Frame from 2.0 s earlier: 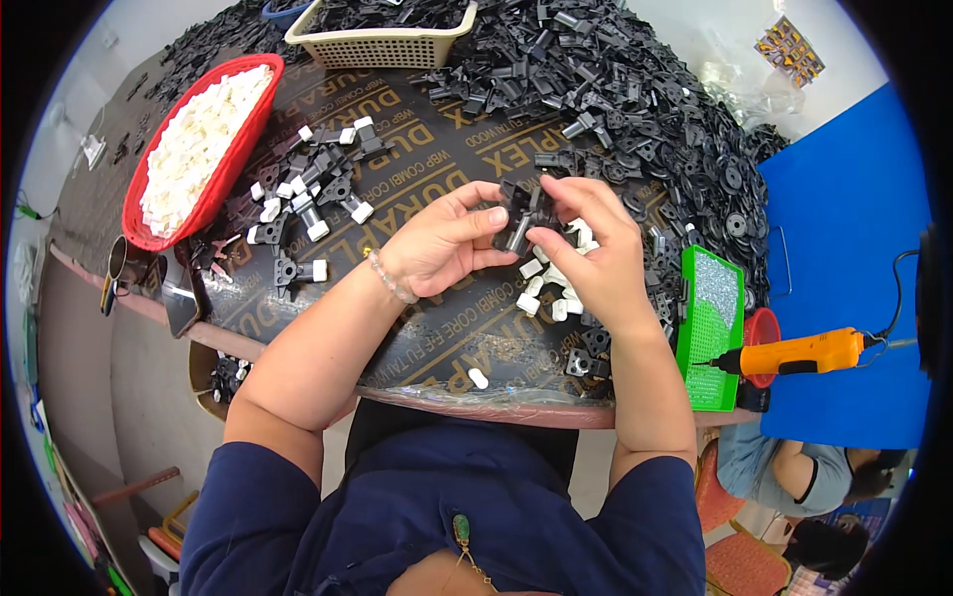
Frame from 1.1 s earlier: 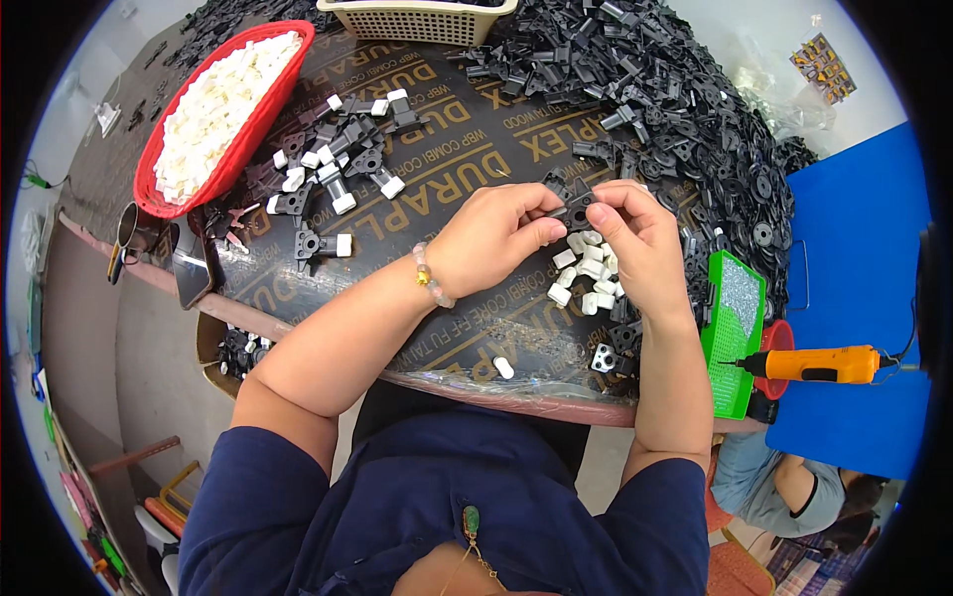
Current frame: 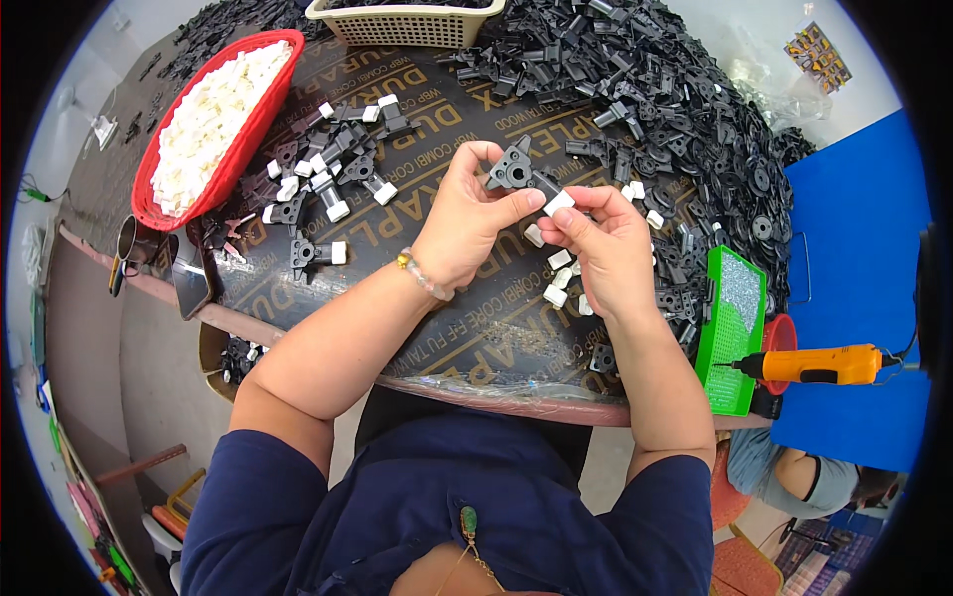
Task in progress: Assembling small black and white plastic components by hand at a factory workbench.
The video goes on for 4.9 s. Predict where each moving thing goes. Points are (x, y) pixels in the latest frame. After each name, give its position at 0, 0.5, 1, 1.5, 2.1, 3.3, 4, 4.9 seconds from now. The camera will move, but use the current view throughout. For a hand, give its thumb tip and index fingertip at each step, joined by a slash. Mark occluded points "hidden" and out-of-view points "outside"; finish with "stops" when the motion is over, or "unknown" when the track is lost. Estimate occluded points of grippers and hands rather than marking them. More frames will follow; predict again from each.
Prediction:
black plastic bracket: (517, 170) (505, 147) hidden hidden hidden hidden hidden hidden
white plastic cap: (558, 204) (496, 181) hidden hidden hidden hidden hidden hidden
black plastic bracket: hidden hidden hidden (514, 210) (526, 199) (552, 202) (545, 173) (519, 171)
black plastic cover plate: hidden hidden hidden hidden (685, 198) (564, 197) (538, 169) (509, 166)
white plastic cap: hidden hidden hidden hidden hidden hidden (636, 188) (561, 216)
left hand: (539, 194)/(512, 158) (476, 148)/(531, 164) (441, 150)/(483, 161) (499, 178)/(539, 195) (517, 190)/(537, 183) (551, 224)/(561, 194) (522, 193)/(526, 179) (532, 192)/(512, 156)
right hand: (558, 211)/(562, 193) (481, 201)/(493, 126) (500, 110)/(491, 92) (598, 199)/(592, 165) (680, 202)/(685, 189) (566, 218)/(577, 170) (643, 188)/(645, 172) (553, 227)/(561, 175)

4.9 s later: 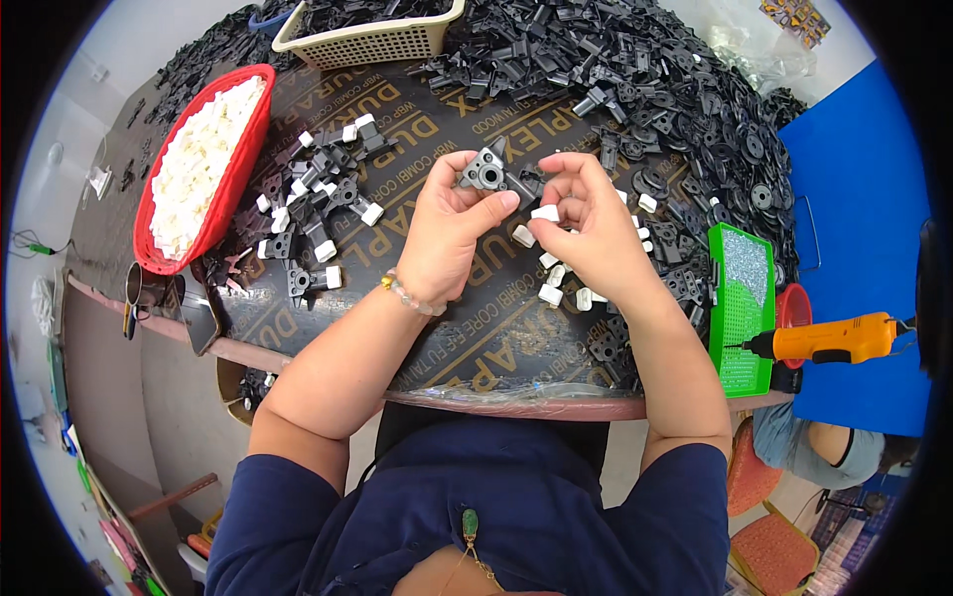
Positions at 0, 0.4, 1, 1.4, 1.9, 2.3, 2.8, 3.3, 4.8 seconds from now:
black plastic bracket: (496, 174) (490, 169) (499, 181) (508, 192) (392, 153) hidden hidden hidden hidden
black plastic cover plate: (485, 171) (481, 170) (490, 178) (501, 185) hidden hidden hidden hidden hidden
white plastic cap: (545, 215) (537, 207) (523, 228) (526, 243) (396, 186) hidden hidden hidden hidden
black plastic bracket: hidden hidden hidden hidden hidden hidden (510, 192) (509, 198) (538, 201)
black plastic cover plate: hidden hidden hidden hidden hidden hidden hidden (661, 190) (549, 195)
left hand: (511, 195)/(488, 160) (511, 193)/(484, 160) (510, 209)/(513, 165) (506, 220)/(534, 177) (442, 156)/(488, 156) (443, 167)/(472, 170) (505, 189)/(520, 171) (494, 189)/(512, 176) (534, 230)/(545, 209)
right hand: (538, 226)/(540, 172) (532, 217)/(548, 167) (524, 243)/(540, 162) (498, 283)/(492, 152) (386, 212)/(389, 118) (543, 123)/(536, 107) (520, 224)/(509, 152) (676, 203)/(670, 186) (554, 218)/(548, 168)

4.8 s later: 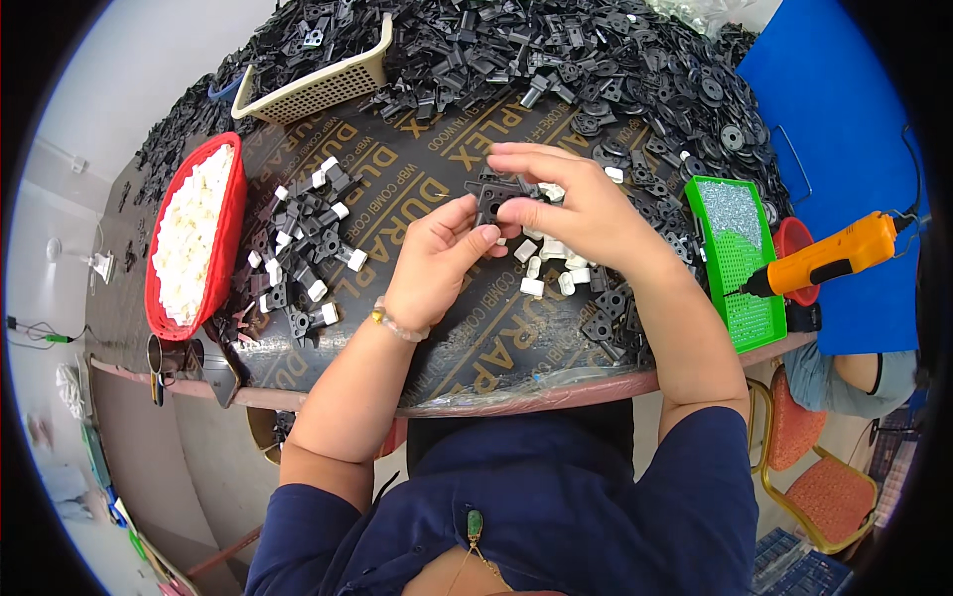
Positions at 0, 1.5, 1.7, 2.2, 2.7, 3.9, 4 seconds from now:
black plastic bracket: (493, 201) (443, 189) (441, 192) (448, 197) (290, 206) hidden hidden
black plastic cover plate: (502, 192) (431, 190) (429, 193) (439, 195) hidden hidden hidden
white plastic cap: hidden (544, 155) (488, 195) (483, 230) (298, 235) hidden hidden
left hand: (496, 229)/(505, 207) (455, 201)/(432, 169) (458, 202)/(430, 166) (464, 218)/(449, 162) (373, 190)/(419, 174) (461, 203)/(474, 182) (459, 204)/(472, 181)
right hand: (510, 213)/(495, 168) (550, 168)/(539, 147) (493, 205)/(486, 176) (481, 240)/(467, 163) (299, 245)/(283, 172) (641, 179)/(640, 156) (640, 177)/(639, 158)

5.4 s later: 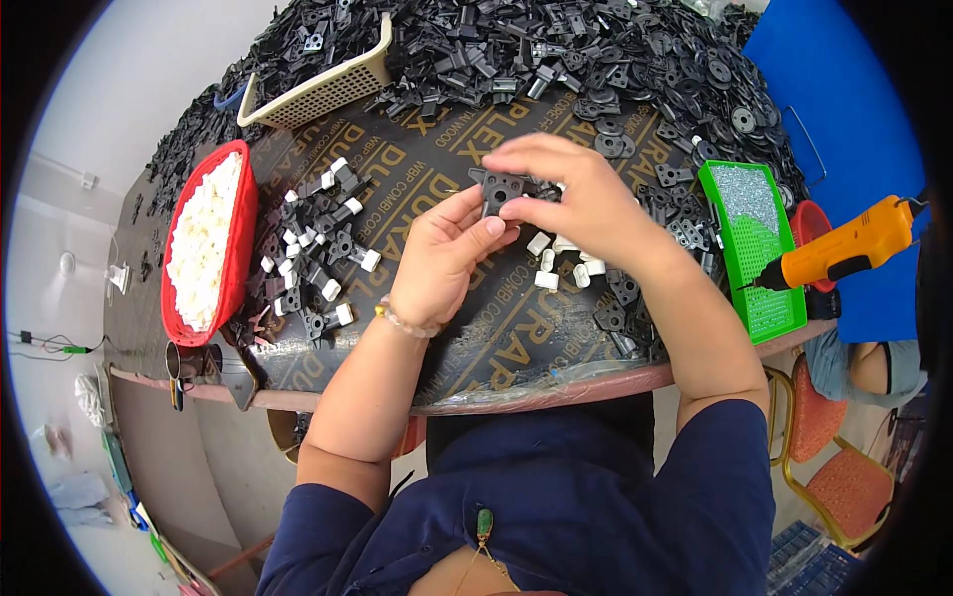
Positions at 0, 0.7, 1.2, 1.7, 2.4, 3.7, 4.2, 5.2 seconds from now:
black plastic bracket: (496, 194) (479, 180) (447, 183) (446, 188) (304, 209) hidden hidden hidden
black plastic cover plate: (503, 186) (478, 174) (435, 180) (435, 189) hidden hidden hidden hidden
white plastic cap: hidden hidden (521, 193) (490, 201) (305, 241) hidden hidden hidden
left hand: (496, 217)/(503, 188) (484, 208)/(496, 204) (455, 196)/(439, 166) (469, 200)/(437, 161) (385, 185)/(446, 166) (412, 187)/(444, 178) (452, 190)/(467, 173) (462, 195)/(476, 173)
right hand: (511, 211)/(493, 166) (586, 252)/(572, 203) (529, 198)/(510, 184) (495, 208)/(487, 181) (305, 238)/(295, 153) (533, 86)/(532, 79) (619, 92)/(625, 88) (634, 120)/(616, 93)

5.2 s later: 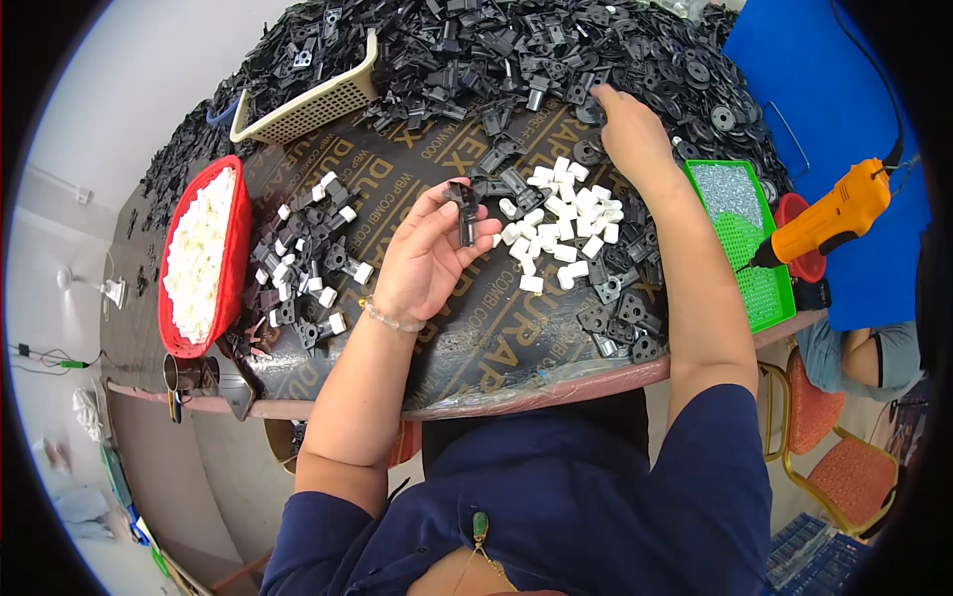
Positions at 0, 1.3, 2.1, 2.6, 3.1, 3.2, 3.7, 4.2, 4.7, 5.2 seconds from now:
black plastic bracket: (463, 210) (458, 202) (477, 201) (439, 185) (420, 195) (419, 195) (421, 192) (307, 226) hidden hidden
black plastic cover plate: (594, 107) (460, 192) (483, 195) (435, 182) (408, 195) (407, 196) (413, 193) hidden hidden hidden
white plastic cap: hidden hidden hidden hidden (489, 164) (472, 188) (460, 206) (306, 256) hidden hidden
left hand: (445, 204)/(458, 184) (435, 198)/(452, 178) (475, 225)/(473, 209) (443, 204)/(443, 194) (433, 203)/(410, 174) (436, 201)/(409, 172) (441, 209)/(415, 167) (365, 206)/(409, 181) (411, 194)/(436, 184) (458, 209)/(458, 181)
right hand: (612, 125)/(594, 99) (466, 213)/(463, 168) (488, 198)/(483, 187) (582, 161)/(578, 148) (492, 171)/(488, 155) (475, 187)/(468, 177) (458, 213)/(451, 169) (316, 277)/(305, 190) (606, 137)/(604, 135) (579, 143)/(571, 117)

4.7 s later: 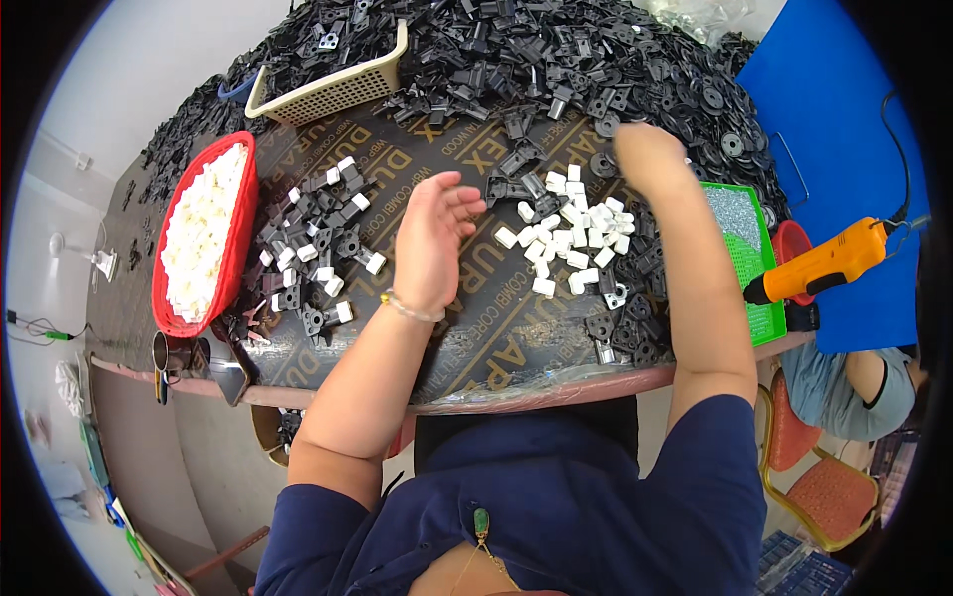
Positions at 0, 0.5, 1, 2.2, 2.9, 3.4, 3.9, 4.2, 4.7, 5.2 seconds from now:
black plastic bracket: (503, 189) (489, 186) (476, 205) (503, 196) (451, 180) (457, 192) (483, 191) (355, 182) hidden hidden
black plastic cover plate: hidden (605, 143) (518, 195) (512, 187) (446, 173) (444, 190) (476, 188) hidden hidden hidden
white plastic cap: hidden hidden hidden hidden hidden (501, 206) (501, 220) (355, 214) hidden hidden
left hand: (435, 188)/(459, 181) (477, 208)/(480, 180) (473, 211)/(449, 168) (501, 224)/(500, 190) (456, 204)/(452, 186) (471, 207)/(435, 175) (464, 195)/(474, 171) (408, 190)/(461, 183) (401, 192)/(434, 190) (490, 212)/(500, 192)
right hand: (623, 153)/(620, 151) (600, 156)/(595, 131) (520, 218)/(511, 173) (523, 202)/(520, 169) (562, 253)/(568, 229) (506, 207)/(500, 195) (494, 222)/(484, 151) (355, 231)/(358, 169) (426, 127)/(433, 111) (519, 200)/(519, 181)

